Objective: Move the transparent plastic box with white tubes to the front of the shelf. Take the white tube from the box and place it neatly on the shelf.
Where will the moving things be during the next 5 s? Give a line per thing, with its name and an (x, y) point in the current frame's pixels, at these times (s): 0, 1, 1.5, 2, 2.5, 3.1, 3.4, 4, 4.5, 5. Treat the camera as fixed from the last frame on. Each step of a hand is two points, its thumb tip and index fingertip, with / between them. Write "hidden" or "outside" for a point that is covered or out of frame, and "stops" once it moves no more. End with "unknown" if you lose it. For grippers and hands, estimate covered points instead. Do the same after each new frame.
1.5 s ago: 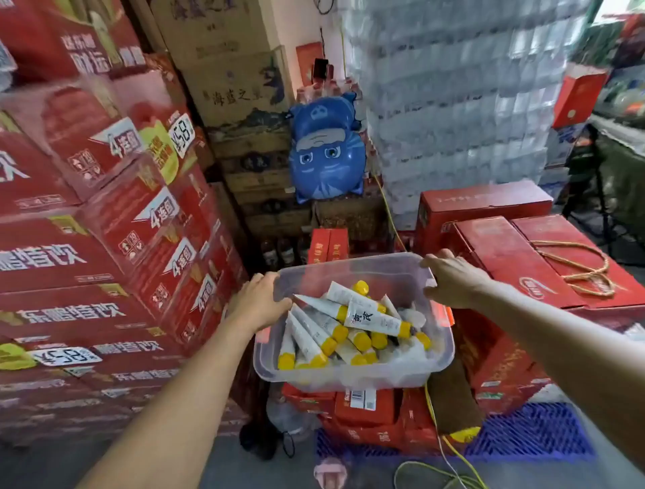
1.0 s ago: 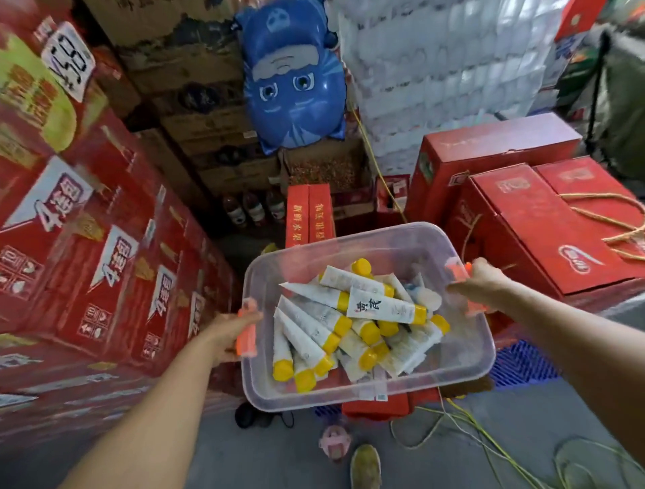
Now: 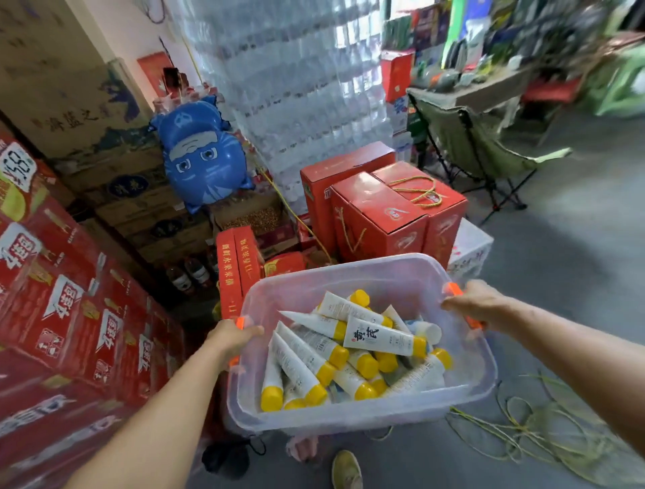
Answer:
transparent plastic box with orange latches: (360, 345) outside outside hidden hidden hidden hidden hidden hidden hidden
left hand: (265, 330)/(242, 334) outside outside outside outside unknown
right hand: (442, 306)/(457, 311) outside unknown

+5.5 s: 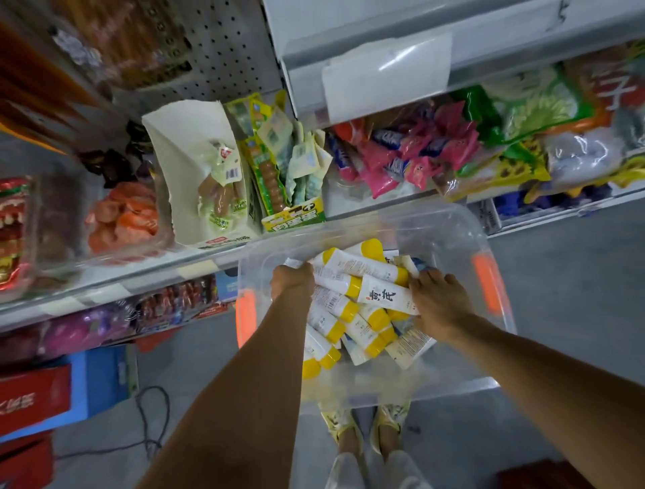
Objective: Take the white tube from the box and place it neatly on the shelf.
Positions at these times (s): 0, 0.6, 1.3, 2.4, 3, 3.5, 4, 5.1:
white tube with yellow cap: (389, 295) (370, 256) hidden hidden hidden hidden hidden hidden
white tube with yellow cap: (328, 278) (291, 276) hidden hidden hidden hidden hidden hidden
left hand: (310, 260)/(302, 275) (261, 248)/(276, 242) unknown
right hand: (412, 312)/(413, 280) (371, 279)/(380, 283) unknown

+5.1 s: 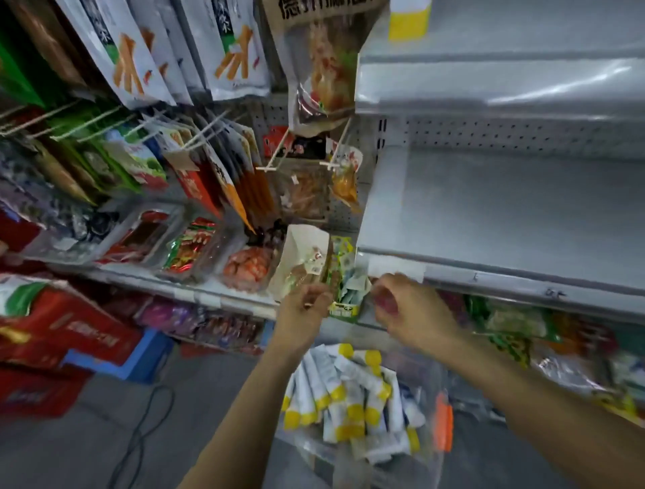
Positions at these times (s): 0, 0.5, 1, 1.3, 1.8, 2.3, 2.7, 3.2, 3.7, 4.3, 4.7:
white tube with yellow cap: (361, 375) (361, 375) (350, 374) (343, 348) (357, 263) outside outside outside hidden hidden hidden
white tube with yellow cap: hidden (309, 374) (310, 382) (315, 354) (314, 256) (312, 63) outside outside outside outside outside
left hand: (324, 294)/(330, 293) (313, 387)/(293, 383) (313, 377)/(313, 376) (331, 333)/(329, 330) (338, 243)/(336, 225) (315, 24)/outside outside outside outside outside (372, 45)/(372, 12)
right hand: (372, 306)/(371, 294) (374, 393)/(377, 379) (347, 397)/(362, 389) (341, 359)/(352, 356) (372, 291)/(364, 286) (470, 16)/outside outside outside (385, 26)/outside outside outside

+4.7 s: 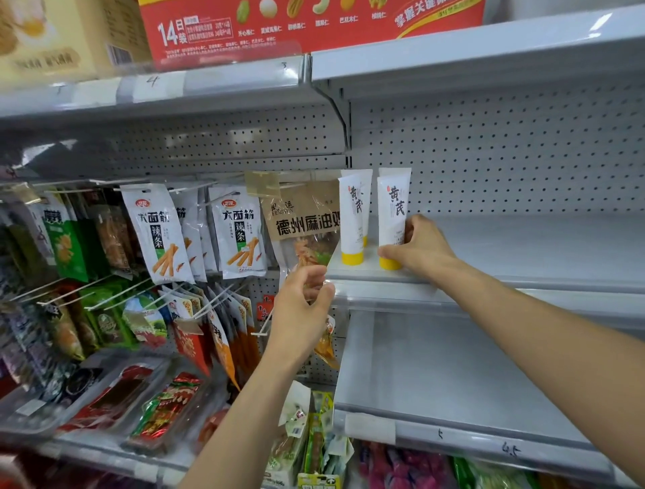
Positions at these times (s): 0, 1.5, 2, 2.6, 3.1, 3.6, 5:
white tube with yellow cap: hidden outside outside outside (348, 342) (451, 204) (430, 206)
white tube with yellow cap: hidden outside outside outside (308, 365) (365, 274) (408, 265)
left hand: (328, 282)/(328, 264) outside outside (298, 483)/(292, 465) (319, 359)/(309, 324) (382, 269)/(350, 239) (416, 266)/(385, 228)
right hand: (379, 251)/(396, 232) outside outside outside (349, 389)/(358, 354) (438, 241)/(447, 217) (400, 293)/(392, 276)

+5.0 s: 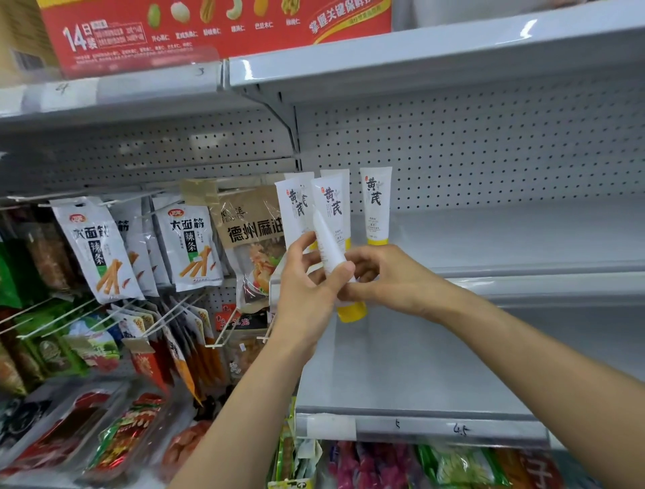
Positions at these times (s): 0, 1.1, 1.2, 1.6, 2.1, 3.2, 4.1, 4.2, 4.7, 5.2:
white tube with yellow cap: (338, 265) (379, 219) stops
white tube with yellow cap: hidden hidden hidden hidden hidden outside (284, 462) (295, 441) (378, 302) (437, 208)
white tube with yellow cap: hidden hidden hidden hidden hidden outside (245, 452) (256, 425) (319, 317) (360, 269)
left hand: (348, 265)/(319, 230) (326, 301)/(318, 276) (325, 303)/(317, 277) (304, 368)/(299, 342) outside outside (276, 439)/(262, 426) (287, 414)/(270, 398) (313, 302)/(313, 280) (379, 268)/(344, 239)
right hand: (333, 292)/(328, 277) (367, 249)/(384, 226) (369, 251)/(386, 228) (371, 349)/(373, 316) outside outside outside/(301, 458) (302, 486)/(303, 447) (391, 342)/(390, 318) (420, 235)/(424, 217)

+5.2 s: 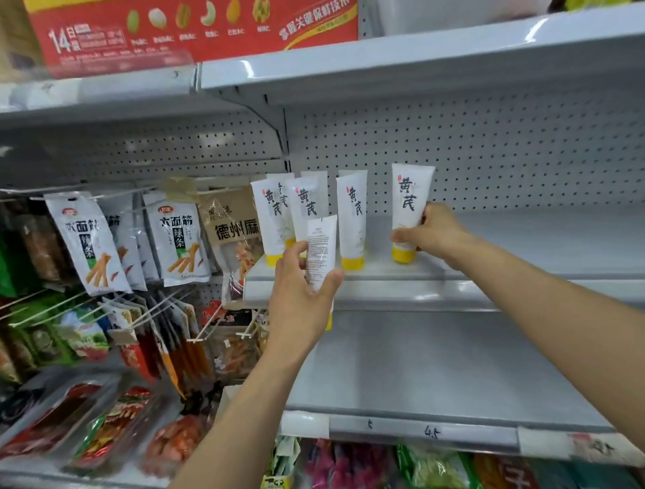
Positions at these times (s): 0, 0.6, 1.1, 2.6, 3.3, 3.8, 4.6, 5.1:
white tube with yellow cap: (408, 212) (393, 208) (390, 194) (390, 194) (390, 194) hidden hidden hidden
white tube with yellow cap: (321, 267) (325, 261) (335, 270) (395, 218) (385, 227) stops
left hand: (342, 268)/(311, 239) (344, 260)/(312, 233) (350, 266)/(318, 234) (333, 294)/(325, 276) (275, 402)/(270, 381) outside outside outside/(237, 483)
right hand: (390, 237)/(396, 220) (383, 231)/(390, 213) (378, 259)/(373, 248) (381, 254)/(391, 235) (336, 394)/(344, 367) outside outside outside

